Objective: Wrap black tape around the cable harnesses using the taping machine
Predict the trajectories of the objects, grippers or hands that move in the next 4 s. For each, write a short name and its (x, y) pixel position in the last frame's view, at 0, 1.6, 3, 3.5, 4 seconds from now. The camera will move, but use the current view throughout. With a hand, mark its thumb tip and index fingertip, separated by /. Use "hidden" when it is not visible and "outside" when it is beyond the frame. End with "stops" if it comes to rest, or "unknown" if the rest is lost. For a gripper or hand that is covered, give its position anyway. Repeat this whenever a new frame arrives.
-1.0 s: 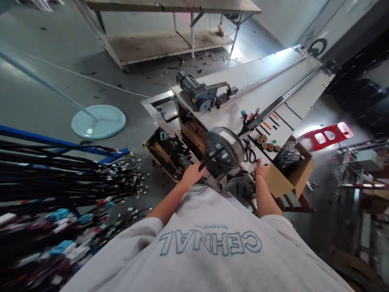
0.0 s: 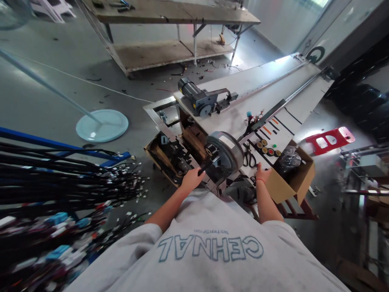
black cable harness: (241, 140) (241, 140) (241, 144) (249, 136) (242, 143)
left hand: (204, 172)/(202, 173) (203, 174)/(202, 179) (184, 187)/(180, 189) (213, 159)/(211, 164) (220, 163)/(215, 166)

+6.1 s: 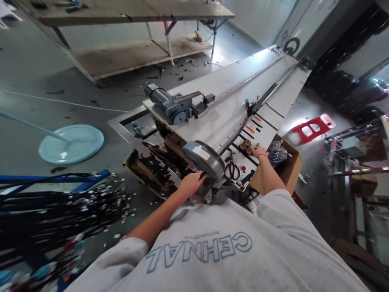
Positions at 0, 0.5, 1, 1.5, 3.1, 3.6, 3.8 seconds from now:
left hand: (206, 177)/(204, 180) (185, 187)/(185, 199) (181, 192)/(178, 211) (188, 181)/(192, 186) (187, 190)/(185, 194) stops
right hand: (253, 149)/(257, 147) (251, 147)/(258, 148) (250, 148)/(257, 147) (233, 153)/(231, 148) (242, 164)/(247, 163) (247, 163)/(254, 170) (247, 163)/(253, 169)

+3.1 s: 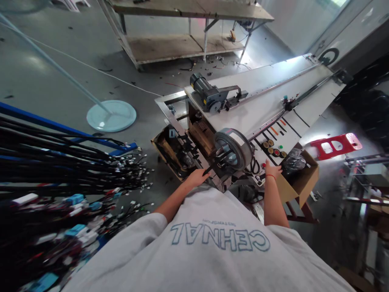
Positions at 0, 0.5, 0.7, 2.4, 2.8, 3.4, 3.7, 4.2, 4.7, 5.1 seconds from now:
right hand: (261, 162)/(266, 162) (266, 163)/(270, 171) (265, 163)/(269, 171) unknown

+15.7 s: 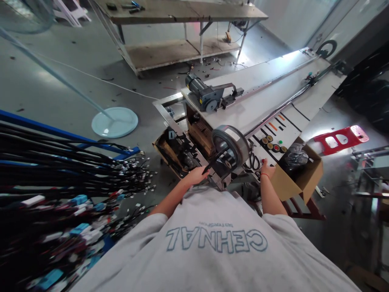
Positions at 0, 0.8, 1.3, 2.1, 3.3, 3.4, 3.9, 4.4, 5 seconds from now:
black cable harness: (257, 127) (257, 126) (258, 125) (258, 125) (260, 125) (261, 124) (257, 119) (259, 120) (260, 121)
black scissors: (253, 161) (253, 161) (253, 161) (253, 161) (252, 156) (252, 156) (231, 181) (256, 171) (254, 162)
left hand: (209, 172)/(207, 175) (209, 163)/(207, 172) (208, 165)/(210, 174) (215, 158)/(216, 167) (224, 158)/(218, 154) (221, 154)/(216, 152) (213, 144)/(209, 142) (212, 144)/(206, 147) (213, 147)/(202, 156)

